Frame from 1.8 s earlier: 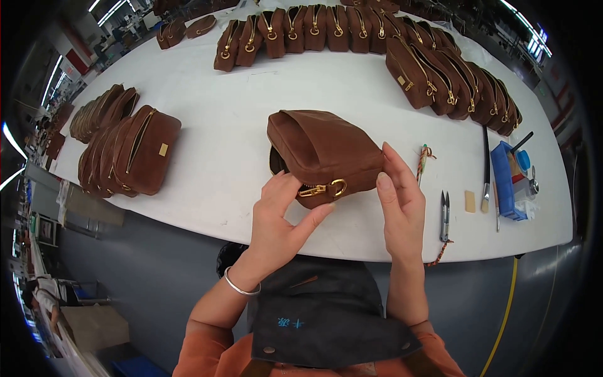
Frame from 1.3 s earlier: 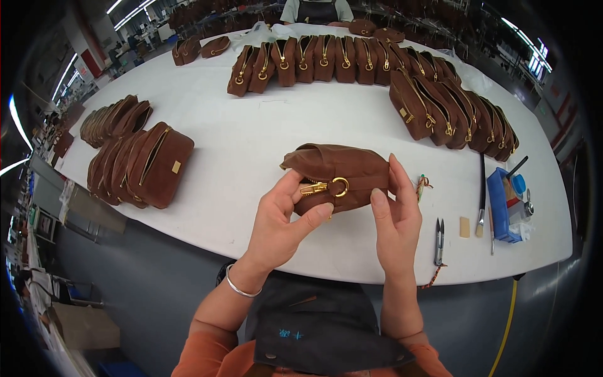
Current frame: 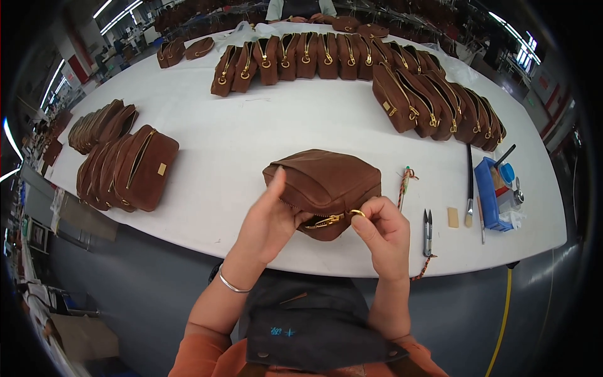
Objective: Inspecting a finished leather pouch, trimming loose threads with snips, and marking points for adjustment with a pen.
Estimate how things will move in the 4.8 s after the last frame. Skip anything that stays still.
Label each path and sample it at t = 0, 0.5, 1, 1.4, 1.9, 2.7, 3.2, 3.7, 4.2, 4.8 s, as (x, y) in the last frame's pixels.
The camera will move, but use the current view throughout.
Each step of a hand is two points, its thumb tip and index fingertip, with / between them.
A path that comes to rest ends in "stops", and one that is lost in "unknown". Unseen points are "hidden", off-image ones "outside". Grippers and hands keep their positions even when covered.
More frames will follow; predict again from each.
brown leather zip pouch: (323, 188) (301, 141) (307, 173) (300, 180) (311, 182) (307, 188) (316, 192) (308, 200) (286, 237) (282, 242)
left hand: (283, 170)/(310, 170) (290, 186)/(301, 151) (322, 211)/(316, 194) (296, 221)/(305, 198) (309, 225)/(324, 225) (295, 206)/(294, 238) (250, 192)/(278, 186) (246, 208)/(271, 193) (276, 224)/(300, 207) (269, 223)/(296, 212)
right hand: (353, 218)/(359, 220) (362, 215)/(361, 205) (356, 193)/(362, 162) (330, 217)/(351, 177) (316, 229)/(337, 213) (341, 221)/(357, 205) (352, 223)/(379, 177) (365, 214)/(372, 173) (353, 202)/(328, 201) (345, 204)/(322, 205)

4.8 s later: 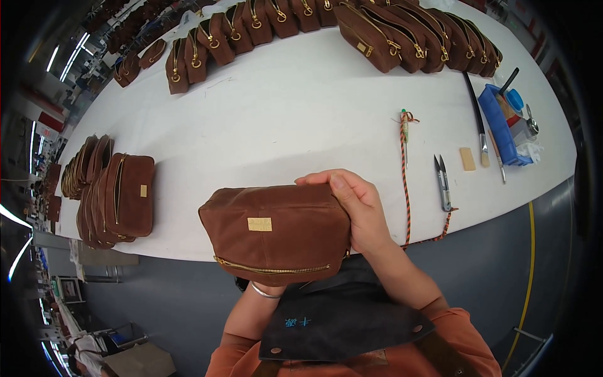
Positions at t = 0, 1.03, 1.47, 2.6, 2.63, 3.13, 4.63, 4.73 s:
brown leather zip pouch: (277, 234) (296, 228) (299, 237) (300, 181) (299, 180) (295, 179) (273, 147) (254, 145)
left hand: (260, 214)/(286, 194) (270, 218)/(276, 183) (292, 241)/(289, 205) (305, 234)/(310, 204) (299, 227)/(304, 198) (244, 179)/(276, 177) (181, 151)/(204, 122) (161, 161)/(185, 127)
right hand: (335, 174)/(309, 181) (342, 187)/(324, 145) (337, 222)/(319, 146) (352, 162)/(340, 166) (351, 161)/(339, 164) (354, 156)/(337, 151) (372, 159)/(363, 131) (371, 171)/(362, 150)

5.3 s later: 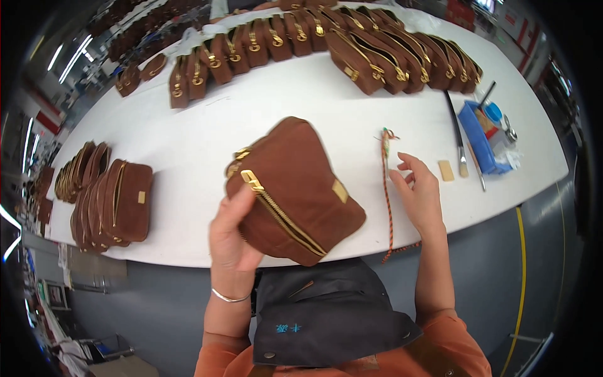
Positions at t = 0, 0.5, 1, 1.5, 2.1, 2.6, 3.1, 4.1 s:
brown leather zip pouch: (294, 193) (278, 168) (285, 184) (297, 196) (298, 179) (333, 171) (336, 172) (342, 167)
green-tipped pen-like awl with braided cord: (385, 146) (382, 147) (386, 149) (376, 155) (433, 141) (416, 170) (409, 175) (364, 224)
left hand: (237, 189)/(255, 161) (294, 207)/(282, 165) (272, 188)/(267, 148) (267, 180)/(272, 159) (248, 160)/(257, 140) (326, 163)/(325, 142) (333, 172)/(331, 148) (310, 173)/(315, 155)
right hand: (395, 173)/(402, 156) (401, 172)/(399, 153) (399, 172)/(401, 165) (396, 174)/(399, 171) (396, 156)/(393, 154) (366, 168)/(374, 158) (358, 170)/(368, 163) (328, 182)/(332, 174)

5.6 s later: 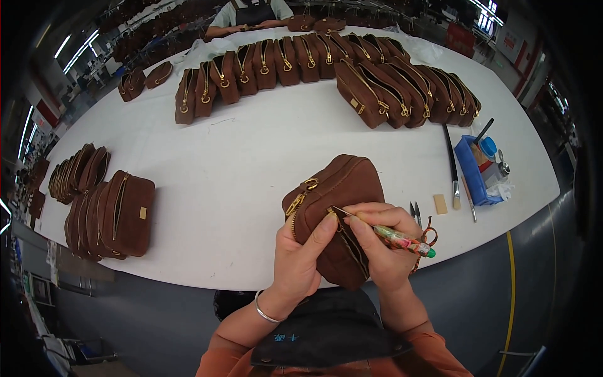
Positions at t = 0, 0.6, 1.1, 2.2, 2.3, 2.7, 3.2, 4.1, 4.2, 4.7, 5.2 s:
brown leather zip pouch: (334, 215) (334, 212) (319, 266) hidden hidden (309, 264) (300, 266) (282, 202) (283, 201) (303, 197) (326, 223)
green-tipped pen-like awl with braided cord: (398, 238) (390, 255) (416, 234) (400, 221) (403, 222) (363, 260) (334, 236) (349, 235) (353, 232) (384, 216) (362, 200)
left hand: (329, 220)/(329, 195) (319, 209)/(322, 188) (323, 243)/(331, 226) unknown
right hand: (352, 224)/(360, 219) (347, 230)/(346, 218) (370, 235)/(378, 230) (359, 226)/(364, 222) (360, 226)/(363, 221) (333, 238)/(338, 231) (315, 225)/(320, 219) (321, 240)/(314, 247) (325, 236)/(317, 245) (346, 213)/(343, 226) (343, 248)/(358, 237)

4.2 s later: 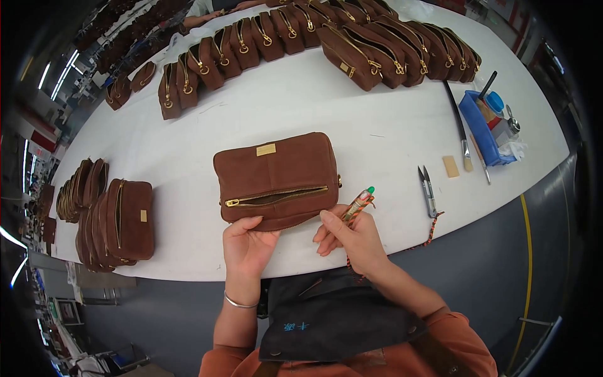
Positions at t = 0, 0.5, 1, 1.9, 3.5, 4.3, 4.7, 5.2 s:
brown leather zip pouch: (277, 181) (297, 173) (314, 203) (289, 230) (295, 241) (315, 220) (314, 217) (315, 229)
green-tipped pen-like awl with braided cord: (357, 205) (389, 185) (360, 170) (401, 194) (307, 186) (293, 264) (284, 257) (348, 213)
left hand: (256, 217)/(255, 188) (289, 237)/(303, 207) (301, 235)/(304, 185) (228, 196)/(237, 207) (259, 202)/(276, 216) (255, 200)/(267, 200) (250, 194)/(265, 199) (256, 198)/(281, 205)
right hand: (326, 213)/(320, 223) (345, 186)/(344, 200) (339, 229)/(356, 214) (338, 203)/(321, 177) (284, 205)/(291, 194) (275, 236)/(273, 236) (272, 232)/(272, 232) (295, 231)/(303, 221)

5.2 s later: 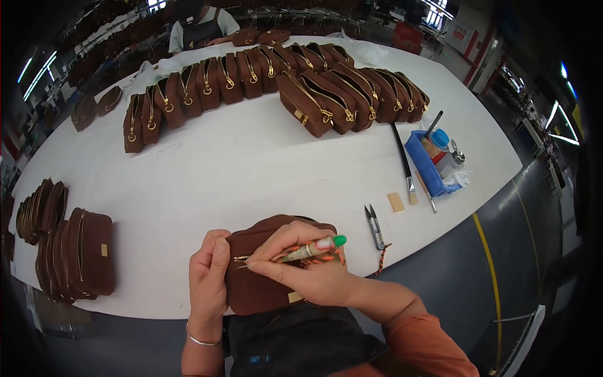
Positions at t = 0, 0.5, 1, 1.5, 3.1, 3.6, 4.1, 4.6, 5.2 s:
brown leather zip pouch: (275, 266) (265, 269) (265, 265) (280, 267) (241, 236) (239, 224) (218, 219) (224, 227) (239, 228)
green-tipped pen-like awl with braided cord: (306, 251) (309, 220) (305, 230) (294, 226) (378, 177) stops
left hand: (220, 238)/(242, 245) (226, 235)/(248, 248) (231, 236)/(248, 244) (217, 236)/(234, 242) (216, 267)/(202, 222) (252, 270)/(224, 241) (232, 236)/(244, 258) (223, 253)/(231, 237) (260, 265)/(261, 252)
right hand: (259, 268)/(266, 259) (263, 241)/(270, 229) (257, 248)/(262, 242) (265, 241)/(267, 232) (286, 247)/(297, 195) (276, 246)/(296, 197) (269, 260)/(275, 202) (284, 247)/(285, 207) (254, 262)/(246, 248)

